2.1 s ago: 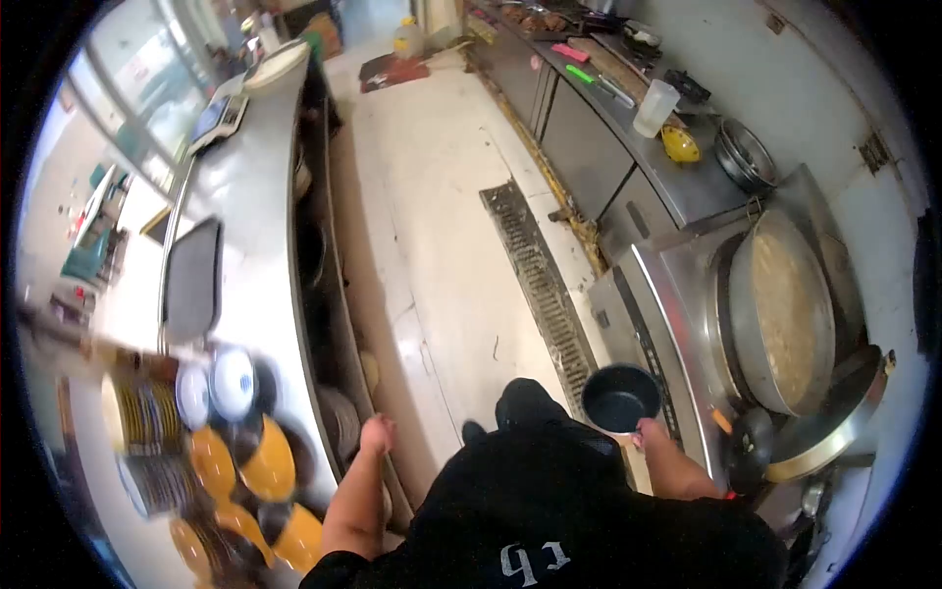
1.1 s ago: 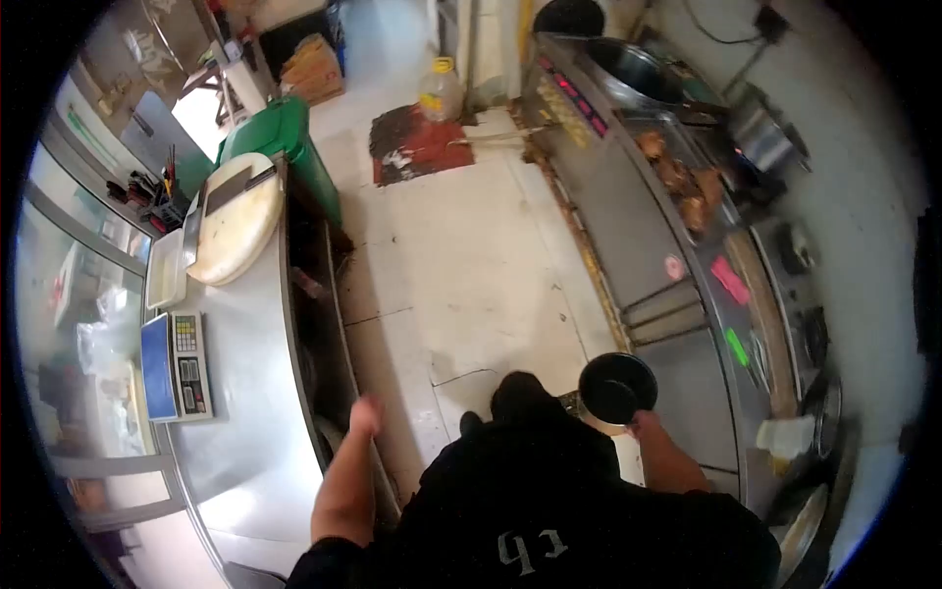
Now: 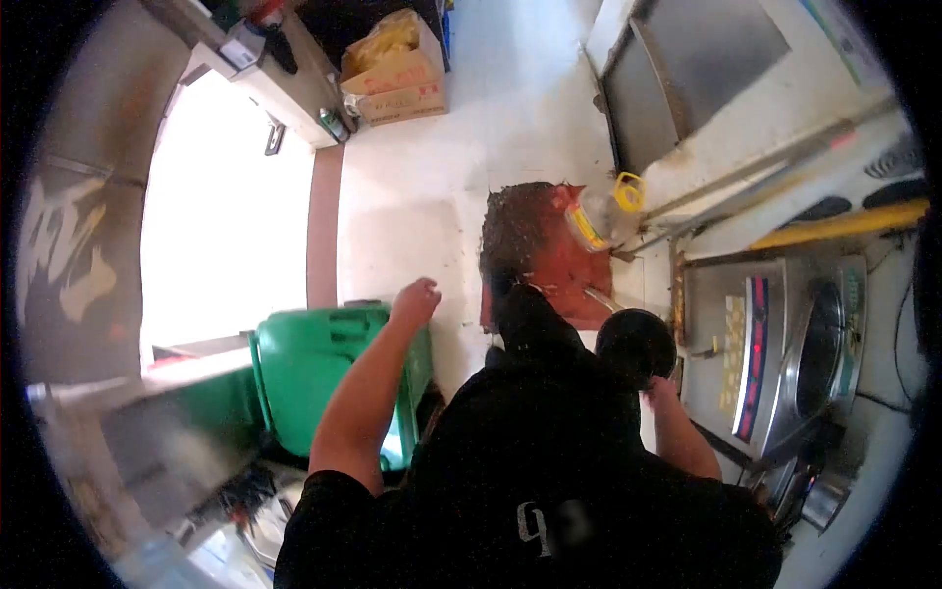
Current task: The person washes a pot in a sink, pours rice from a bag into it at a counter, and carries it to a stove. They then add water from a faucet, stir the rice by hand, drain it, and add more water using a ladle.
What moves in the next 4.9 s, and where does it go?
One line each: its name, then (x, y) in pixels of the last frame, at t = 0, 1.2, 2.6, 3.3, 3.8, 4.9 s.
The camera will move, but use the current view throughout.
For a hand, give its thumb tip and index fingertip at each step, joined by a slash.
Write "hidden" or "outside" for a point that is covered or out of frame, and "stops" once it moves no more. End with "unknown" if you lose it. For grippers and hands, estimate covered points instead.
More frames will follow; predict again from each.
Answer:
dark rice cooker pot: (636, 349) outside outside outside outside outside
left hand: (436, 302)/(434, 296) outside outside outside outside outside
right hand: (651, 378)/(650, 382) outside outside outside outside outside

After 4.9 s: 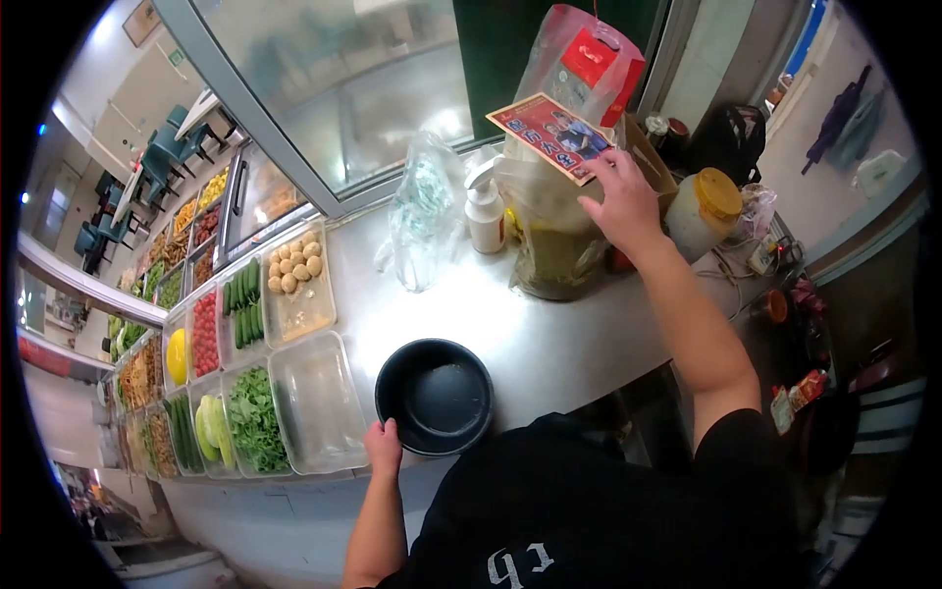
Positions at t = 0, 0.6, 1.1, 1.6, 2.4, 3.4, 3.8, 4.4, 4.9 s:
dark rice cooker pot: (434, 396) (431, 384) (435, 380) (436, 379) (437, 375) (429, 374) stops
red printed card: (552, 135) (695, 236) (625, 341) (625, 341) (625, 341) hidden hidden hidden hidden
red and clear plastic rice bag: (580, 78) (580, 78) (580, 78) (547, 81) outside (468, 405) (475, 437) (480, 469) (491, 468)
left hand: (391, 420)/(390, 432) (386, 403)/(385, 412) (386, 395)/(385, 404) (386, 396)/(388, 409) (390, 393)/(387, 406) (544, 526)/(585, 494) (598, 540)/(631, 521) (605, 568)/(638, 553) (619, 572)/(653, 557)
right hand: (591, 190)/(594, 170) (745, 249)/(747, 249) (654, 307)/(657, 301) (576, 88)/(583, 95) unknown

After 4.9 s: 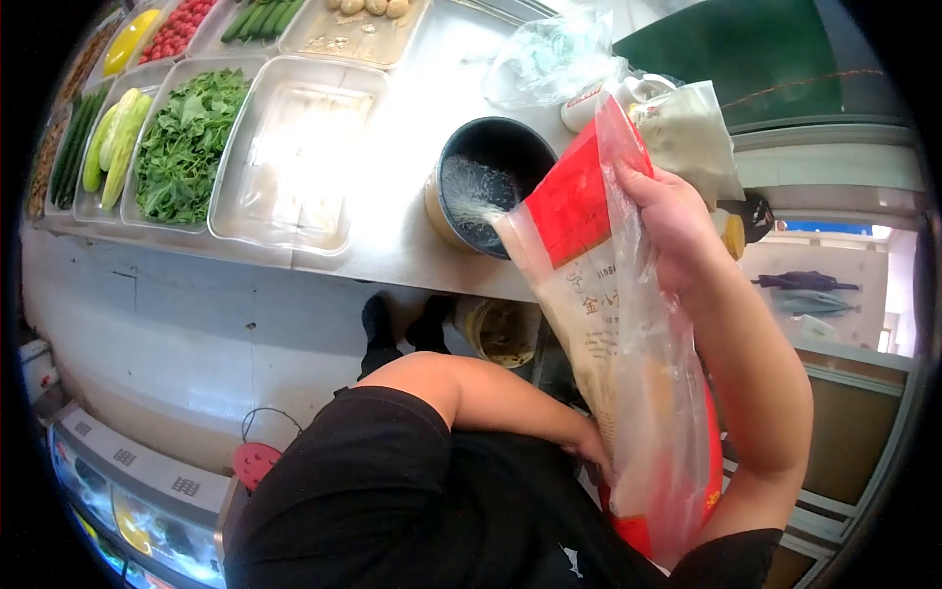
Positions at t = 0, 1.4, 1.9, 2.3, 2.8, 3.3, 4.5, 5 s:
red and clear plastic rice bag: (621, 317) (638, 294) (638, 298) (636, 302) (641, 303) (627, 324) (622, 308) (628, 308)
left hand: (586, 485)/(609, 479) (615, 476)/(639, 470) (615, 476)/(639, 470) (612, 477)/(637, 470) (609, 473)/(634, 466) (587, 454)/(613, 445) (599, 462)/(624, 452) (597, 457)/(621, 448)
right hand: (622, 164)/(601, 168) (623, 137)/(603, 144) (625, 142)/(605, 148) (625, 144)/(604, 149) (655, 151)/(634, 153) (704, 243)/(684, 227) (665, 170)/(641, 165) (693, 187)/(668, 177)

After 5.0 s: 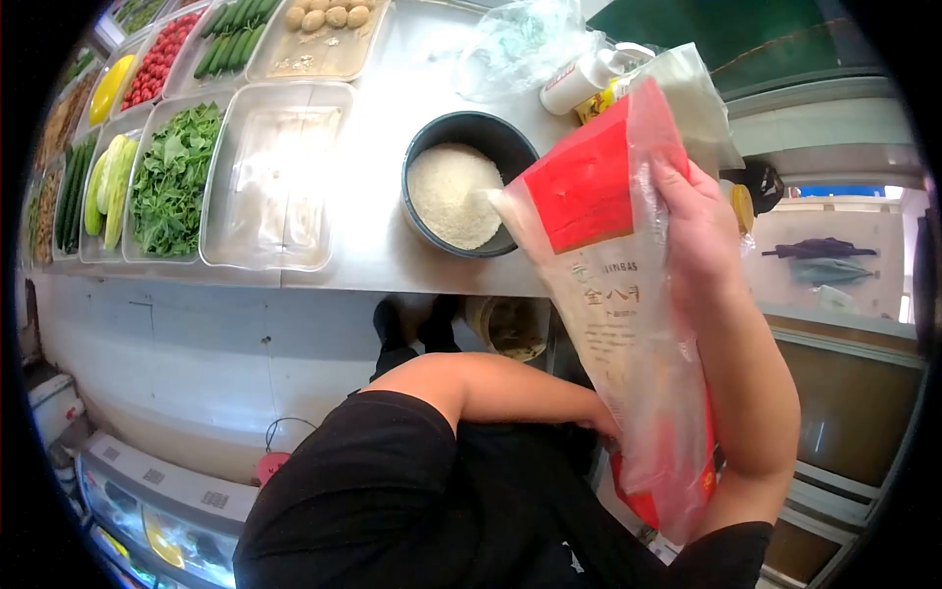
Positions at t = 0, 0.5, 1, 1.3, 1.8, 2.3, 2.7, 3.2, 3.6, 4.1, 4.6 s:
dark rice cooker pot: (469, 184) (469, 184) (469, 184) (469, 184) (469, 184) (481, 185) (444, 238) (215, 419) (137, 451) (61, 421) hidden
red and clear plastic rice bag: (618, 297) (648, 301) (766, 247) (763, 147) (664, 105) (655, 114) (655, 114) (655, 114) (655, 114) hidden hidden
left hand: (601, 455)/(629, 443) (575, 421)/(607, 407) (610, 309)/(631, 265) (596, 224)/(575, 189) (454, 214)/(430, 201) (444, 227)/(443, 224) (394, 305)/(395, 297) (208, 490)/(208, 486) (142, 514)/(145, 516) unknown
right hand: (658, 158)/(629, 150) (764, 296)/(753, 270) (900, 351)/(903, 305) (887, 173)/(874, 137) (773, 144)/(761, 131) (718, 236)/(729, 228) (594, 222)/(582, 215) (229, 416)/(234, 407) (130, 433)/(135, 429) (50, 390)/(52, 390) unknown

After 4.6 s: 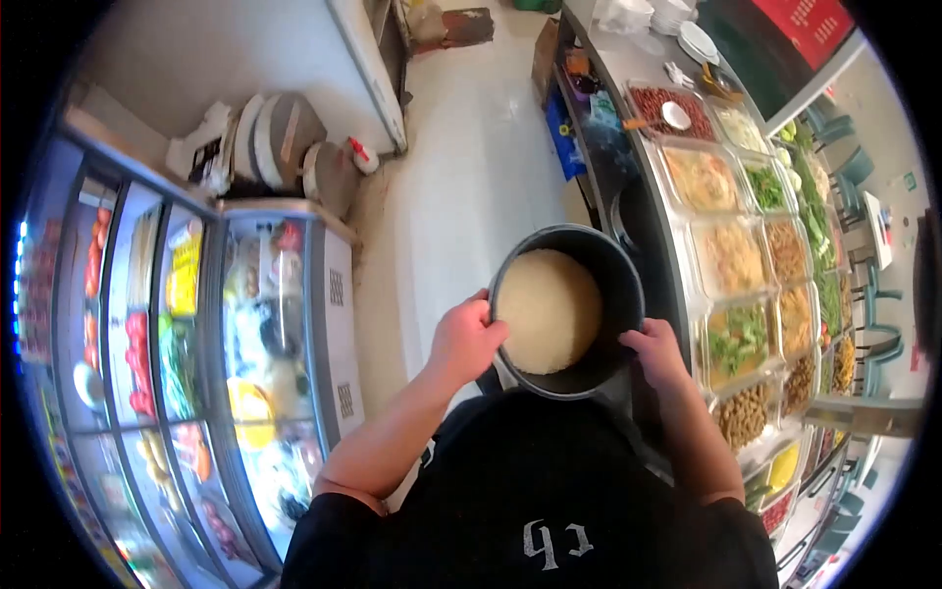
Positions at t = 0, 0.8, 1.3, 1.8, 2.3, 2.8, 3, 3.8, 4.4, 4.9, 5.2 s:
dark rice cooker pot: (567, 311) outside outside outside outside outside outside outside outside outside outside
left hand: (501, 327)/(486, 336) (386, 135)/(380, 140) outside outside outside outside outside outside outside outside outside
right hand: (624, 336)/(622, 341) outside outside outside outside outside outside outside outside outside outside

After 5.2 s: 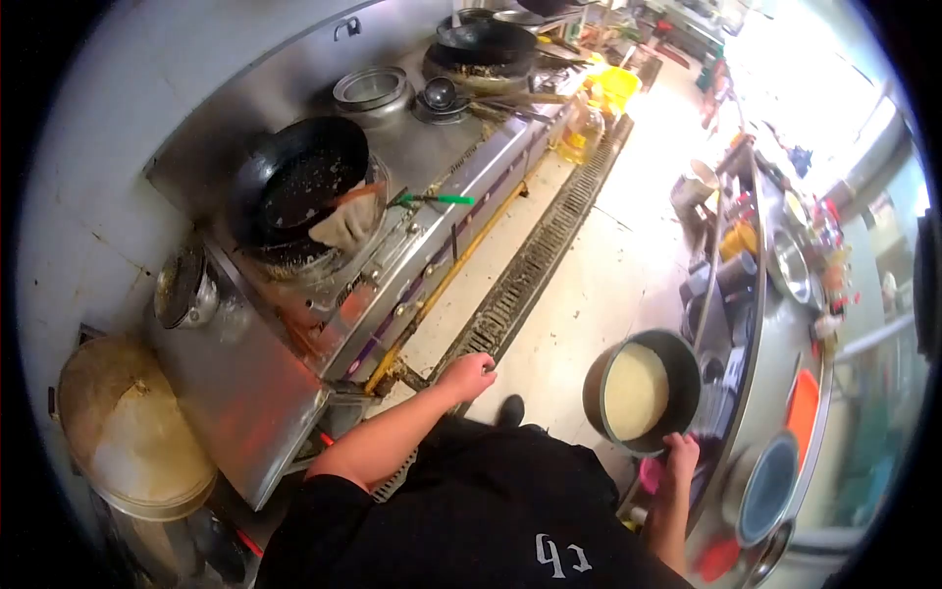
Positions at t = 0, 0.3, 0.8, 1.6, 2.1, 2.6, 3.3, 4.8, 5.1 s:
dark rice cooker pot: (643, 392) (628, 205) (528, 79) (392, 52) (382, 56) stops
metal swivel faucet spout: (340, 24) (340, 24) (340, 24) (340, 24) (370, 17) stops
left hand: (494, 375)/(489, 364) (498, 250)/(492, 245) (474, 97)/(469, 96) (348, 42)/(333, 45) (380, 33)/(368, 28) (357, 42)/(346, 45) outside outside (365, 13)/(351, 12)
right hand: (671, 439)/(673, 441) (668, 237)/(667, 235) (564, 79)/(560, 80) (418, 45)/(417, 49) (399, 47)/(400, 51) (411, 52)/(411, 55) stops

